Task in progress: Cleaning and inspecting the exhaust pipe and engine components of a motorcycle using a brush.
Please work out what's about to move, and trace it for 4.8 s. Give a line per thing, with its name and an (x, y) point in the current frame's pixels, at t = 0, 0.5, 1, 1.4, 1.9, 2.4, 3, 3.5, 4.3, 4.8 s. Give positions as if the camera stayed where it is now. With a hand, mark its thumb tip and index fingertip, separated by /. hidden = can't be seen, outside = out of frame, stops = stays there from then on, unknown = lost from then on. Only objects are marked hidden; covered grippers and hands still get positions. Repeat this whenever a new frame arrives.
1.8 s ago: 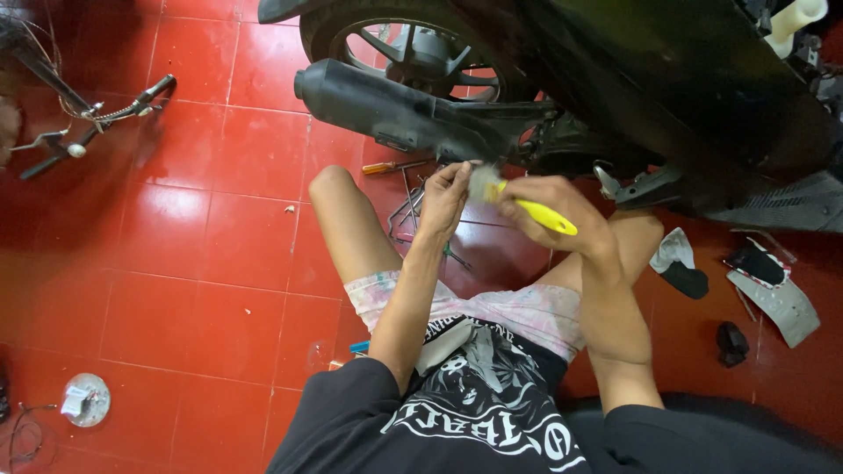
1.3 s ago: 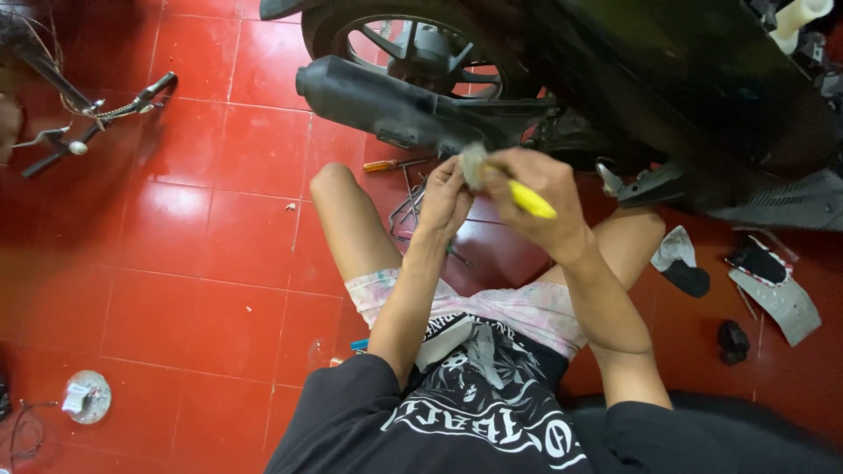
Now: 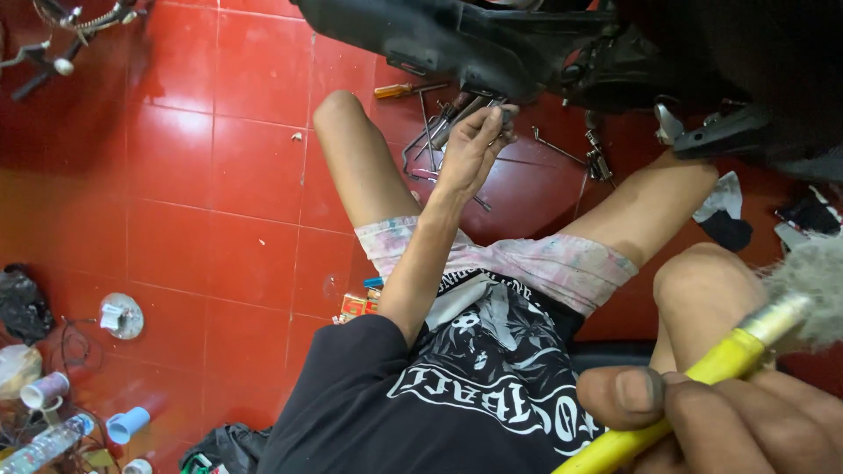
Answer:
yellow-handled paintbrush: (722, 365) (550, 169) (531, 140) (544, 143) (535, 165) (552, 156) (550, 155) (538, 158) (520, 155) (554, 140)
small metal nut: (506, 120) (505, 119) (493, 98) (488, 94) (493, 96) (494, 104) (491, 106) hidden hidden (481, 100)
left hand: (495, 115)/(512, 111) (498, 113)/(511, 111) (489, 92)/(501, 87) (485, 91)/(495, 87) (485, 91)/(496, 90) (490, 98)/(500, 100) (492, 100)/(505, 96) (483, 100)/(494, 94) (472, 97)/(480, 96) (475, 93)/(487, 91)
right hand: (678, 365)/(676, 392) (550, 119)/(544, 117) (515, 133)/(535, 147) (520, 124)/(518, 129) (506, 152)/(512, 167) (522, 142)/(533, 163) (523, 139)/(533, 163) (509, 148)/(518, 164) (496, 144)/(492, 154) (529, 121)/(527, 143)

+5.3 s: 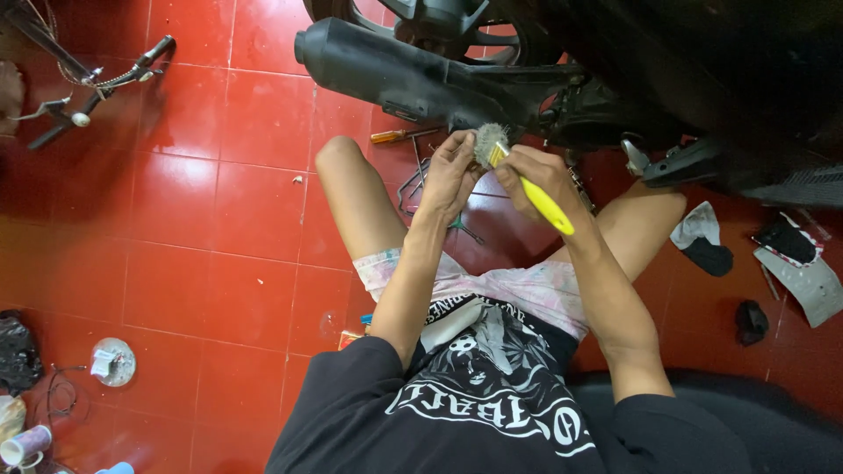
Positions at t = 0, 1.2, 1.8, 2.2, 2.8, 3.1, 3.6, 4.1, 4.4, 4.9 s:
yellow-handled paintbrush: (523, 180) (551, 172) (540, 157) (553, 186) (532, 179) (525, 182) (528, 188) (539, 199) (548, 200) (550, 198)
left hand: (472, 136)/(478, 134) (479, 137)/(486, 141) (449, 42)/(453, 40) (469, 21)/(469, 0) (468, 5)/outside (475, 11)/outside outside outside outside outside
right hand: (497, 169)/(499, 178) (538, 167)/(526, 182) (525, 142)/(522, 158) (541, 175)/(534, 183) (520, 165)/(514, 175) (512, 170)/(506, 185) (516, 178)/(508, 186) (530, 187)/(522, 194) (538, 186)/(531, 195) (540, 186)/(536, 198)

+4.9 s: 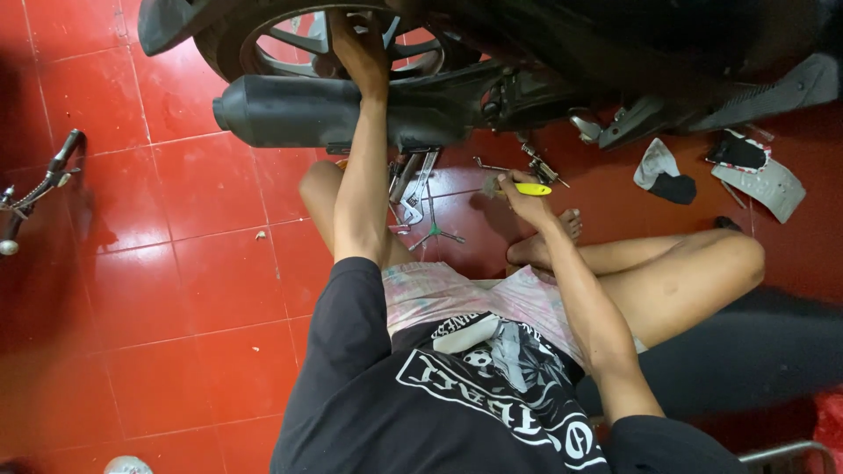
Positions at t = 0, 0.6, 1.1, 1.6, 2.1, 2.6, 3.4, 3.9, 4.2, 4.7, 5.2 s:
yellow-handled paintbrush: (516, 187) (515, 188) (513, 187) (515, 187) (515, 184) (487, 80) (512, 103) (489, 109) (483, 95) (476, 91) (496, 89)
left hand: (373, 16)/outside (368, 17)/(363, 7) (373, 20)/(364, 5) (364, 15)/(361, 11) (369, 28)/(366, 3) (372, 31)/(372, 5) (373, 24)/(374, 9) (380, 31)/(380, 12) (386, 30)/(380, 6) (389, 20)/(392, 10) (409, 27)/outside
right hand: (503, 178)/(503, 190) (502, 179)/(502, 191) (500, 179)/(500, 189) (502, 179)/(504, 191) (505, 175)/(498, 181) (473, 74)/(490, 56) (502, 94)/(508, 111) (477, 113)/(477, 104) (469, 105)/(472, 102) (463, 99)/(467, 98) (483, 101)/(486, 98)

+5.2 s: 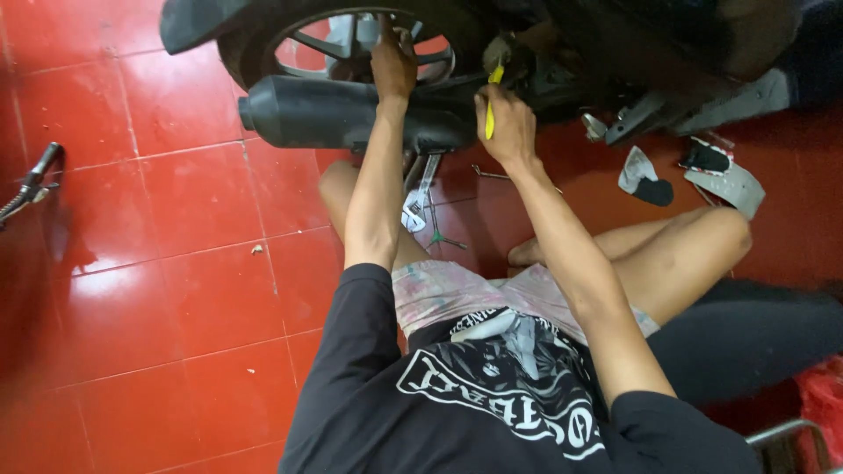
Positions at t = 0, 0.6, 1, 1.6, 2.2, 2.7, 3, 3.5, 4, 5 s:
yellow-handled paintbrush: (494, 90) (511, 79) (517, 93) (521, 88) (447, 68) (514, 95) (518, 95) (531, 112) (521, 113) (520, 112)
left hand: (404, 37)/(388, 8) (407, 41)/(395, 7) (403, 37)/(391, 9) (412, 38)/(382, 4) (354, 24)/(346, 16) (392, 56)/(389, 20) (395, 66)/(394, 26) (404, 58)/(392, 33) (370, 69)/(376, 54) (381, 62)/(373, 20)
right hand: (481, 101)/(484, 98) (499, 74)/(496, 66) (507, 94)/(504, 88) (509, 86)/(508, 79) (435, 81)/(440, 75) (504, 87)/(511, 89) (504, 94)/(506, 92) (518, 109)/(522, 106) (505, 114)/(510, 108) (495, 117)/(511, 118)

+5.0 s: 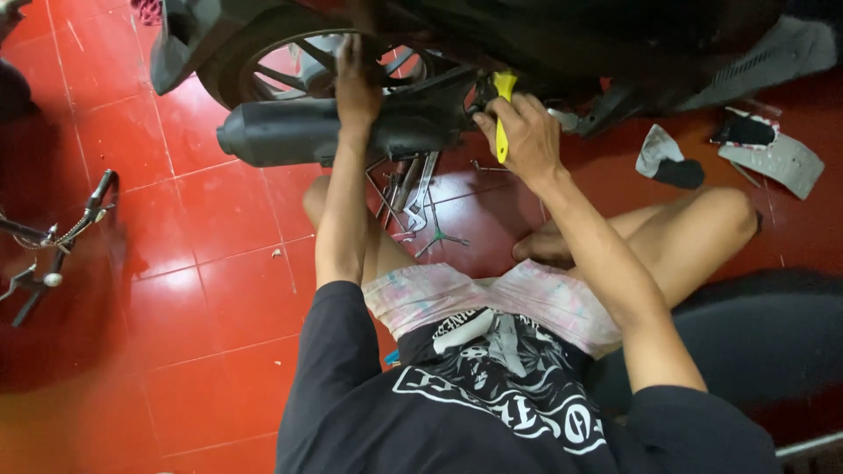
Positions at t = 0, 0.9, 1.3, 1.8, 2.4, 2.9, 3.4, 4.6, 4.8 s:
yellow-handled paintbrush: (503, 107) (483, 114) (482, 121) (468, 118) (483, 107) (473, 116) (475, 105) (506, 128) (556, 111)
left hand: (375, 71)/(359, 33) (363, 73)/(360, 48) (381, 81)/(386, 52) (362, 67)/(337, 43) (365, 84)/(369, 59) (377, 98)/(369, 62) (346, 71)/(324, 40) (360, 82)/(357, 56) (363, 86)/(352, 54)
right hand: (479, 116)/(495, 114) (465, 121)/(478, 105) (476, 116)/(485, 126) (450, 131)/(457, 127) (469, 95)/(470, 103) (456, 118)/(465, 112) (462, 108)/(465, 106) (494, 137)/(496, 136) (541, 107)/(540, 108)

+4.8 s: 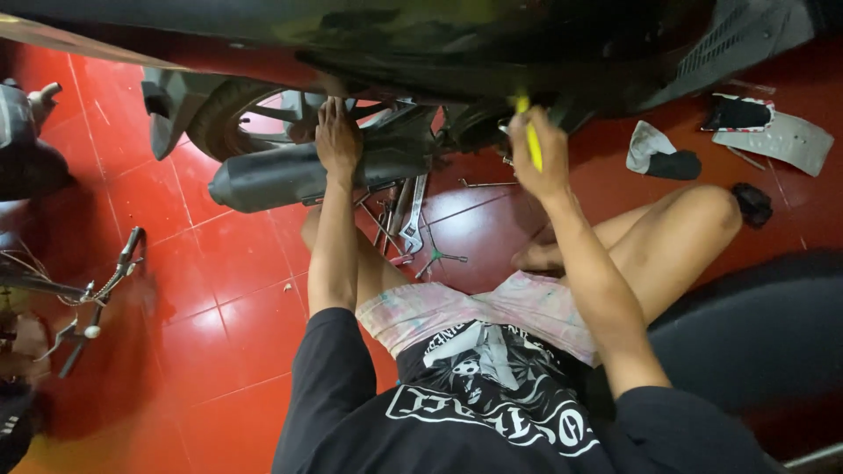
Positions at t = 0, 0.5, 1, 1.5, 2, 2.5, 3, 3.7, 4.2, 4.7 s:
yellow-handled paintbrush: (529, 126) (542, 121) (524, 117) (537, 126) (484, 137) (516, 141) (506, 141) (513, 128) (504, 128) (557, 125)
left hand: (353, 121)/(340, 93) (352, 120)/(347, 104) (349, 122)/(348, 101) (357, 120)/(356, 98) (365, 120)/(369, 87) (375, 116)/(375, 96) (349, 101)/(326, 76) (369, 115)/(353, 78) (369, 105)/(356, 83) (370, 115)/(354, 80)
right hand: (514, 124)/(514, 125) (530, 111)/(533, 116) (511, 113)/(516, 121) (526, 122)/(521, 123) (472, 147)/(472, 144) (505, 147)/(507, 153) (498, 154)/(497, 153) (499, 119)/(507, 116) (495, 128)/(495, 104) (544, 124)/(552, 109)

